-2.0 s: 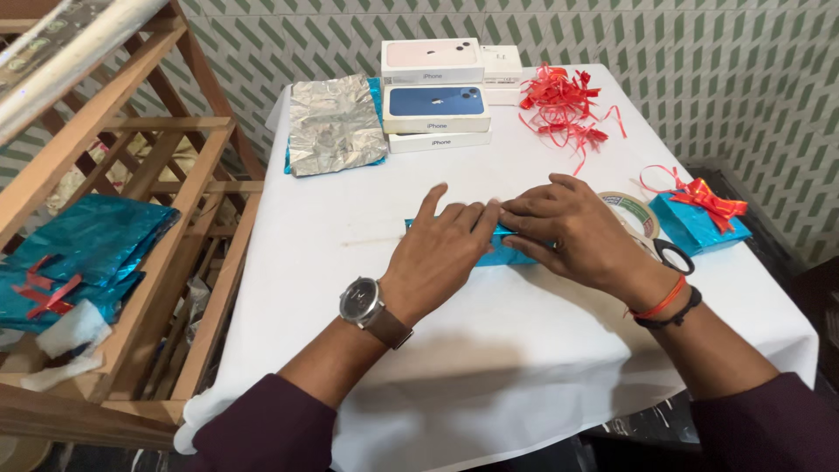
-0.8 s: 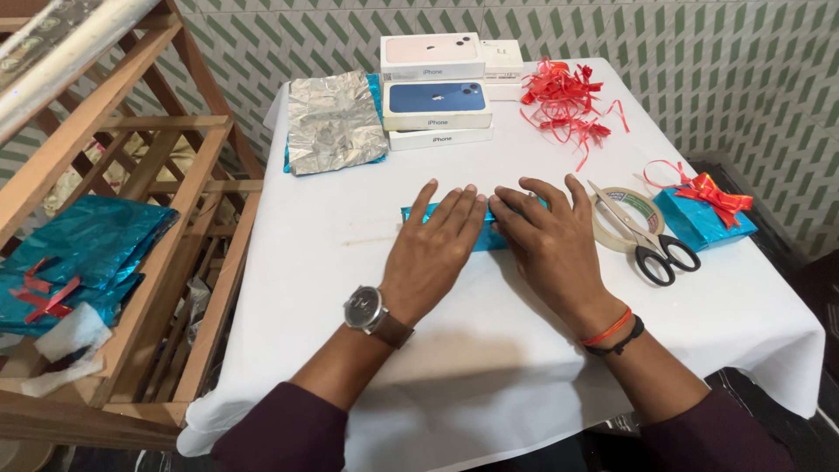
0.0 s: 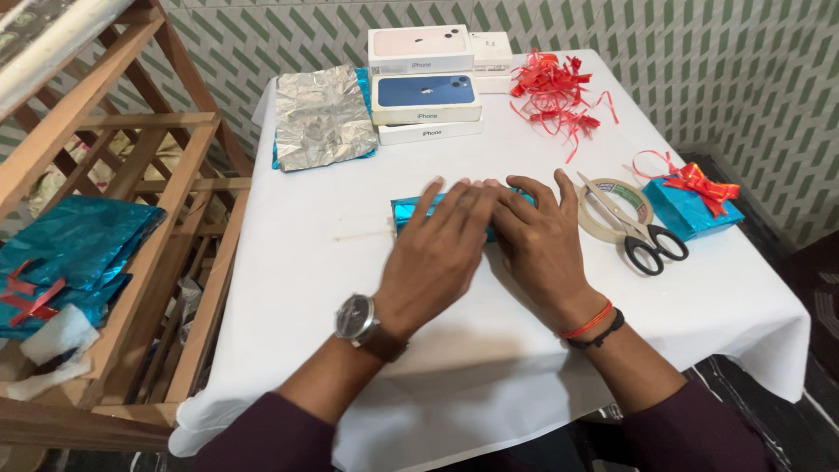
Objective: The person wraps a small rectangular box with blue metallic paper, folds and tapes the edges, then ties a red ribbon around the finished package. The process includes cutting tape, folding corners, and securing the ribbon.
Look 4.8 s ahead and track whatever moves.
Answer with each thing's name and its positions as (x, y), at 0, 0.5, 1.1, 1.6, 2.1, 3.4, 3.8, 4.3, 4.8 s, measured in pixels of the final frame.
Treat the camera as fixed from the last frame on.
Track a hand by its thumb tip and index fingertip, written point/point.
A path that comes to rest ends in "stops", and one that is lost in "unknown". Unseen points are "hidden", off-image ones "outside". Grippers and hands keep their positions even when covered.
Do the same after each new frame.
roll of clear tape: (615, 210) (615, 210) (610, 211) (603, 189) (550, 210) (539, 243) stops
black-handled scissors: (636, 231) (636, 231) (628, 206) (607, 227) (550, 256) (652, 244) (625, 232) (640, 234) (641, 238)
left hand: (477, 238)/(487, 186) (481, 236)/(489, 179) (492, 221)/(496, 173) (490, 212)/(493, 163) (486, 218)/(500, 185) (481, 215)/(493, 196) stops
right hand: (500, 228)/(483, 198) (504, 220)/(502, 189) (612, 197)/(624, 189) (583, 233)/(608, 240) (546, 268)/(547, 247) (644, 210)/(623, 232) (616, 218)/(584, 243) (650, 252)/(601, 226) (611, 251)/(592, 244)

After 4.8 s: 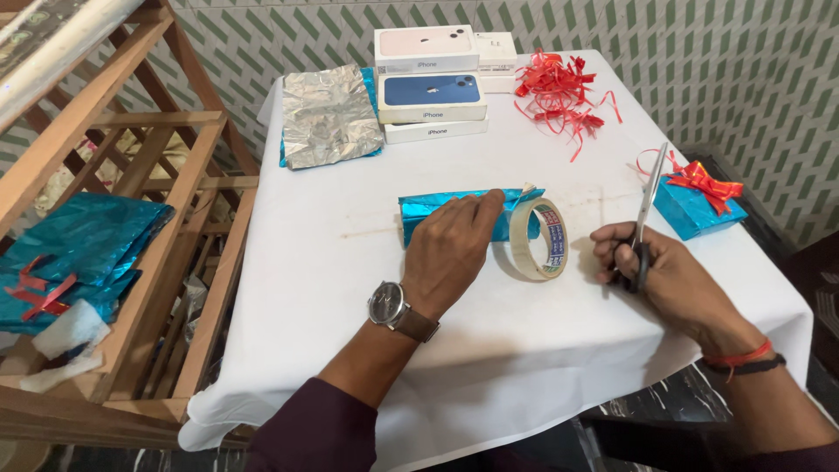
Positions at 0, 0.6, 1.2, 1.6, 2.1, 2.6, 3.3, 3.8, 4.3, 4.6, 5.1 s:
roll of clear tape: (537, 239) (539, 239) (541, 239) (540, 243) (547, 254) (605, 228) (611, 225) stops
black-handled scissors: (641, 233) (580, 291) (559, 279) (584, 268) (594, 284) (624, 223) (611, 238) (614, 229) (624, 239) stops
left hand: (489, 211)/(494, 197) (494, 215)/(498, 195) (494, 217)/(501, 200) (494, 216)/(496, 200) (503, 213)/(494, 200) (511, 219)/(496, 200) (511, 219)/(495, 205) (509, 219)/(494, 205) (507, 216)/(494, 203) (518, 222)/(496, 211) (479, 222)/(493, 202)
right hand: (611, 247)/(593, 241) (663, 269)/(564, 330) (612, 252)/(538, 303) (552, 285)/(544, 296) (550, 302)/(565, 279) (620, 253)/(621, 193) (605, 277)/(604, 219) (619, 251)/(593, 214) (527, 241)/(524, 206) (535, 226)/(529, 214) (529, 171)/(529, 163)

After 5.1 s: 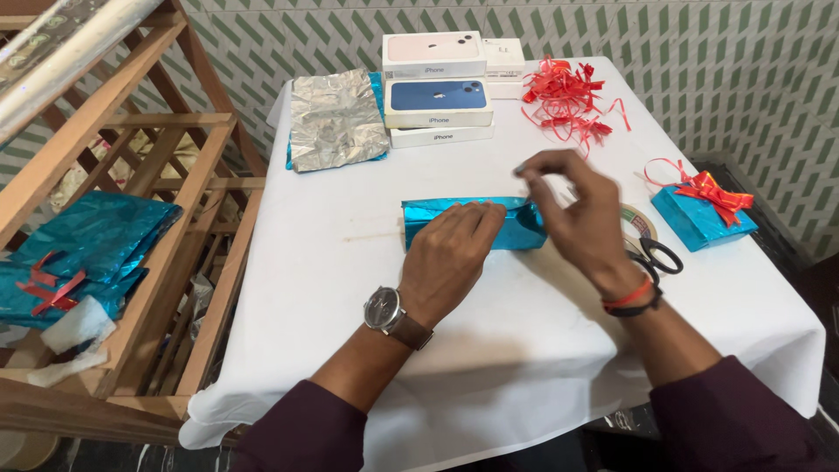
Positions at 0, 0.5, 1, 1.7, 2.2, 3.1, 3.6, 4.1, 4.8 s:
box in blue metallic wrapping paper: (475, 224) (472, 225) (471, 226) (468, 226) (465, 226) (472, 222) (471, 222) (485, 181) (459, 172)
left hand: (479, 229)/(493, 210) (473, 228)/(472, 185) (471, 225)/(472, 211) (468, 224)/(465, 209) (469, 221)/(460, 213) (469, 221)/(460, 213) (467, 221)/(461, 214) (466, 217)/(413, 151) (449, 202)/(433, 165)
right hand: (530, 178)/(530, 170) (495, 212)/(495, 205) (491, 216)/(492, 210) (487, 211)/(483, 201) (493, 237)/(483, 215) (505, 202)/(498, 193) (485, 225)/(483, 206) (513, 195)/(532, 169) (510, 189)/(519, 159)

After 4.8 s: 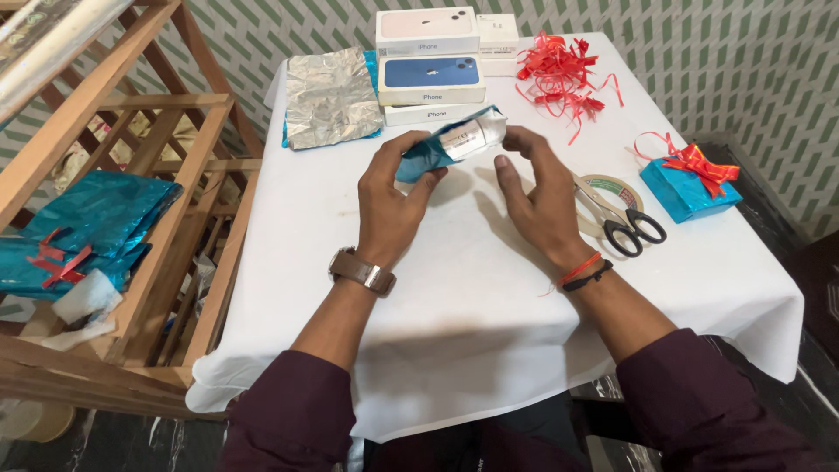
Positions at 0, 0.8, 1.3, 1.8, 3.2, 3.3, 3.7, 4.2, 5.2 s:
box in blue metallic wrapping paper: (448, 144) (453, 157) (463, 166) (455, 157) (460, 167) (461, 167) (464, 171) (461, 183) (455, 192)
left hand: (439, 174)/(423, 137) (452, 189)/(456, 151) (454, 188)/(476, 168) (441, 167)/(424, 138) (447, 186)/(449, 161) (446, 187)/(450, 162) (458, 189)/(451, 170) (455, 185)/(432, 152) (456, 198)/(457, 170)
right hand: (498, 162)/(507, 131) (485, 179)/(497, 171) (494, 171)/(505, 172) (489, 172)/(501, 142) (491, 178)/(483, 164) (492, 179)/(481, 166) (494, 179)/(482, 170) (488, 181)/(483, 157) (492, 165)/(478, 164)

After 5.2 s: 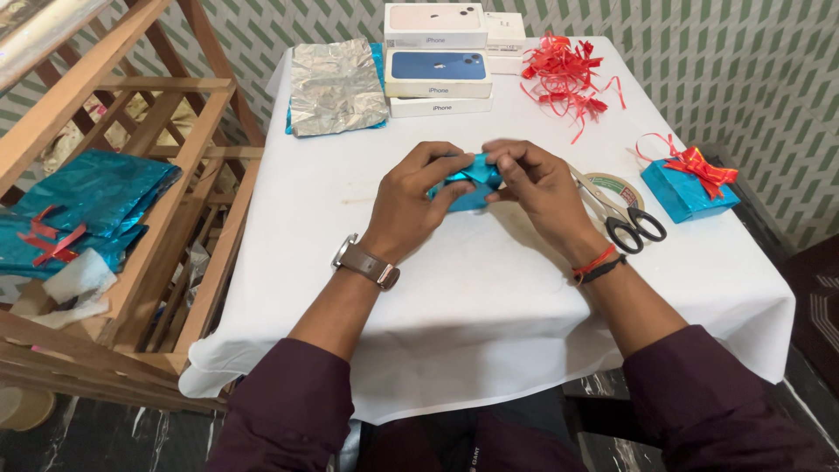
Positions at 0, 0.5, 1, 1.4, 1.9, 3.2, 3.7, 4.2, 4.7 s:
box in blue metallic wrapping paper: (467, 182) (442, 126) (494, 134) (483, 149) (473, 161) (475, 181) (477, 180) (486, 178) (492, 180)
left hand: (468, 189)/(471, 161) (390, 127)/(399, 134) (454, 177)/(458, 192) (459, 197)/(451, 219) (445, 186)/(419, 151) (474, 209)/(430, 119) (481, 207)/(440, 119) (484, 200)/(464, 158) (486, 200)/(477, 165)
right hand: (504, 157)/(490, 156) (488, 176)/(486, 173) (482, 173)/(484, 150) (476, 185)/(483, 157) (472, 207)/(475, 176) (451, 195)/(475, 161) (462, 173)/(478, 159) (487, 152)/(505, 161) (503, 194)/(512, 161)

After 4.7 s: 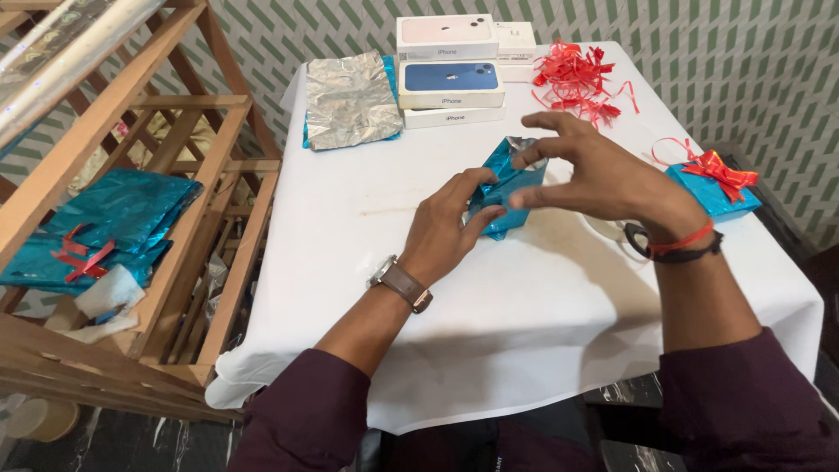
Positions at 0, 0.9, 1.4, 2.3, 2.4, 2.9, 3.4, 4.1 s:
right hand: (520, 204)/(527, 171) (521, 207)/(528, 176) (524, 198)/(528, 178) (525, 193)/(523, 181) (523, 195)/(522, 180) (521, 168)/(542, 176) (518, 163)/(541, 178) (517, 177)/(529, 176)

